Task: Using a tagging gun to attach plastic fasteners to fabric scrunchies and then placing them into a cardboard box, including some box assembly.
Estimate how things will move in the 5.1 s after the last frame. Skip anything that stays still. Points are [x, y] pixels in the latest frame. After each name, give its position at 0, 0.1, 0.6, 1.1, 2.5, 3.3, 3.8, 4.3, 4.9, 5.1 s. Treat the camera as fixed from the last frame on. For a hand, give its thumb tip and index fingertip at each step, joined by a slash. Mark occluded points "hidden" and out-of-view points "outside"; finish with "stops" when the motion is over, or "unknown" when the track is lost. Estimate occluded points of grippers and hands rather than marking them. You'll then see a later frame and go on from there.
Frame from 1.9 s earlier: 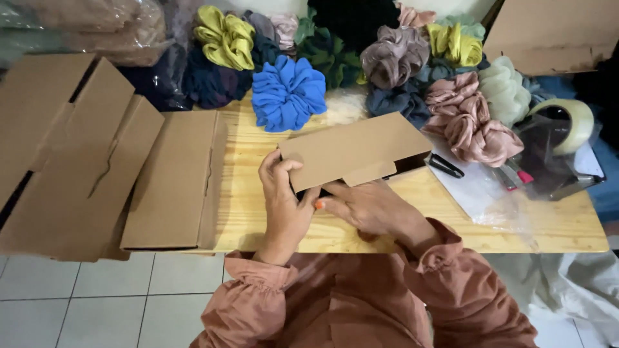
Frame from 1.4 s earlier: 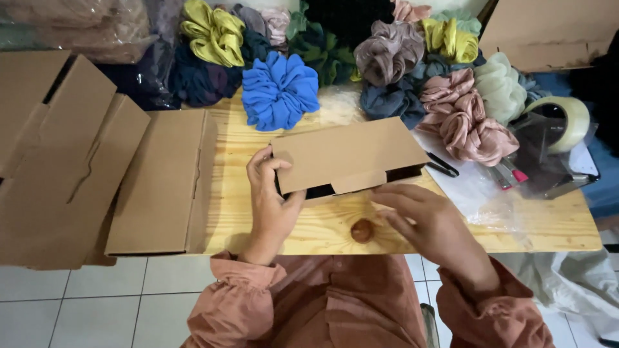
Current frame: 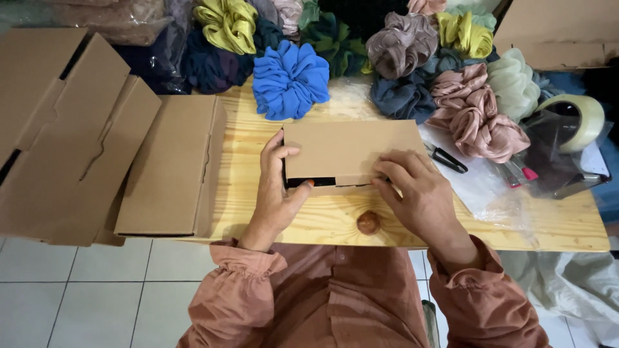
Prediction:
brown cardboard box: [354, 155] [354, 155] [354, 154] [354, 154] [353, 155] [357, 156] [351, 155] [359, 155] [350, 159] [364, 166]
left hand: [310, 184]/[297, 151] [310, 184]/[296, 151] [314, 185]/[298, 150] [314, 184]/[298, 149] [315, 184]/[297, 150] [305, 174]/[283, 132] [302, 174]/[281, 131] [296, 166]/[283, 132] [330, 198]/[290, 141] [337, 225]/[300, 143]
right hand: [373, 179]/[376, 170] [372, 178]/[376, 169] [379, 176]/[377, 169] [380, 175]/[380, 165] [362, 183]/[356, 172] [332, 208]/[324, 176] [359, 193]/[369, 143] [320, 206]/[317, 157] [397, 160]/[401, 135] [415, 157]/[413, 140]

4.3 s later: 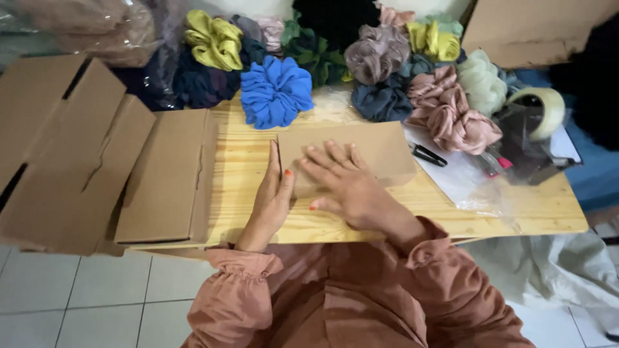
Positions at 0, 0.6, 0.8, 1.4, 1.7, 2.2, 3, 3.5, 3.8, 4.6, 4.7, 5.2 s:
brown cardboard box: [345, 158] [338, 161] [350, 166] [281, 167] [187, 158] [161, 158] stops
black ruffled scrunchie bunch: [337, 19] [337, 19] [337, 19] [337, 19] [337, 19] [337, 19] [337, 19] [337, 19] [337, 19] [337, 19] [337, 19] outside
left hand: [286, 170]/[272, 140] [320, 198]/[280, 148] [326, 222]/[288, 147] [261, 245]/[212, 204] [209, 225]/[142, 212] [110, 282]/outside [18, 229]/outside unknown
right hand: [311, 207]/[306, 161] [381, 160]/[383, 136] [397, 155]/[393, 140] [411, 156]/[399, 147] [404, 159]/[395, 150] [282, 189]/[273, 151] [179, 196]/[179, 128] [328, 186]/[324, 154] [427, 158]/[430, 144] [424, 163]/[427, 155] [425, 164]/[427, 155] [424, 166]/[430, 162]

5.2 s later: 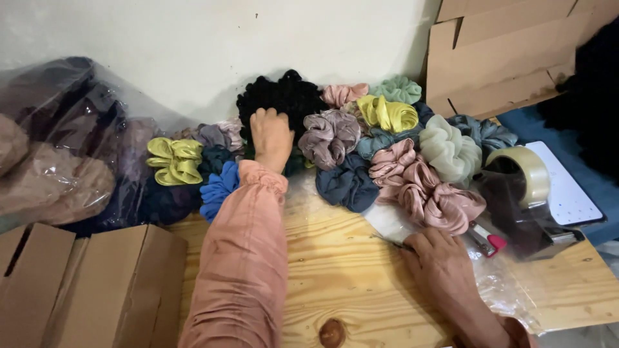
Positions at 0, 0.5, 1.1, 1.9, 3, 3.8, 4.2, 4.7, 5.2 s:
black thread snips: [402, 246] [412, 236] [279, 206] [302, 195] [297, 213] [304, 204] [299, 208] [300, 217] [303, 208]
black ruffled scrunchie bunch: [281, 104] [280, 116] [309, 222] [304, 223] [287, 203] [285, 204] [283, 202] [285, 205] [288, 200]
left hand: [291, 129]/[284, 125] [245, 108]/[238, 107] [287, 197]/[295, 180] [296, 210]/[294, 191] [291, 208]/[281, 186] [288, 196]/[277, 183] [287, 202]/[273, 186] [275, 194]/[281, 183] [291, 204]/[282, 191]
right hand: [403, 250]/[409, 244] [402, 241]/[408, 231] [288, 216]/[293, 212] [305, 206]/[311, 196] [307, 206]/[292, 199] [313, 201]/[300, 190] [308, 206]/[297, 198] [309, 212]/[294, 194] [312, 204]/[299, 198]

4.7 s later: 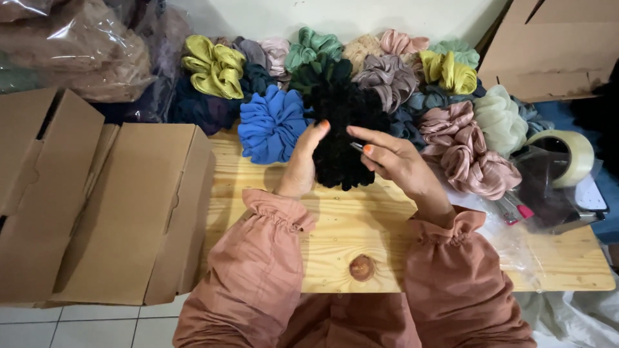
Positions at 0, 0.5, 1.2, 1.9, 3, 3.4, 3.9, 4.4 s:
black thread snips: [364, 150] [366, 143] [375, 141] [364, 140] [369, 137] [377, 143] [369, 139] [366, 141]
left hand: [333, 124]/[336, 115] [334, 142]/[327, 128] [347, 156]/[339, 136] [343, 136]/[336, 125] [344, 142]/[337, 113] [339, 138]/[330, 115] [343, 128]/[341, 121] [335, 141]/[329, 129]
right hand: [368, 149]/[353, 128] [370, 142]/[355, 134] [377, 134]/[364, 131] [370, 142]/[355, 133] [373, 140]/[361, 132] [379, 141]/[364, 130] [374, 139]/[361, 128] [370, 141]/[360, 131]

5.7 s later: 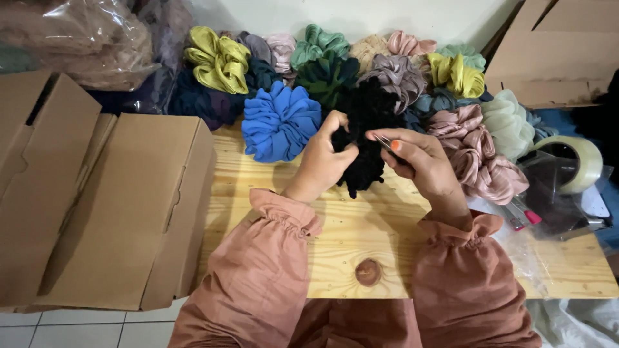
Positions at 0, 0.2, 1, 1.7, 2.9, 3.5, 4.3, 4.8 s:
black ruffled scrunchie bunch: [365, 133] [366, 131] [363, 131] [363, 132] [358, 122] [362, 128] [357, 130] [354, 132]
left hand: [354, 140]/[350, 124] [351, 141]/[349, 124] [353, 130]/[344, 126] [348, 129]/[335, 122] [350, 144]/[340, 137] [359, 144]/[349, 137] [343, 137]/[343, 116] [368, 152]/[342, 129]
right hand: [395, 145]/[376, 133] [393, 140]/[375, 127] [386, 139]/[373, 129] [383, 140]/[373, 130] [388, 144]/[375, 133] [387, 141]/[375, 134] [383, 138]/[370, 131] [389, 135]/[372, 132]

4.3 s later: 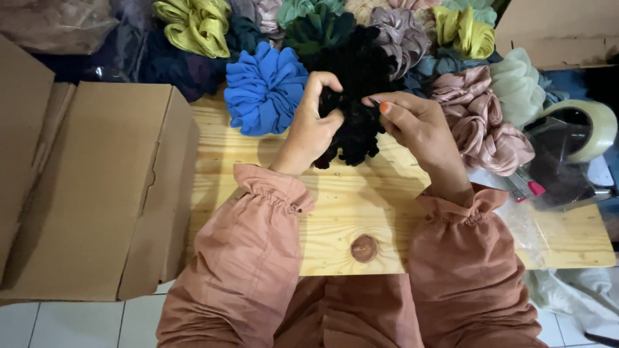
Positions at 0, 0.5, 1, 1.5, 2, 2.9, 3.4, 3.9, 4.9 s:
left hand: [338, 106]/[338, 82] [365, 122]/[337, 96] [329, 97]/[325, 75] [333, 105]/[334, 95] [344, 115]/[339, 100] [345, 105]/[335, 102] [351, 103]/[333, 85] [340, 103]/[330, 82] [328, 96]/[329, 72]

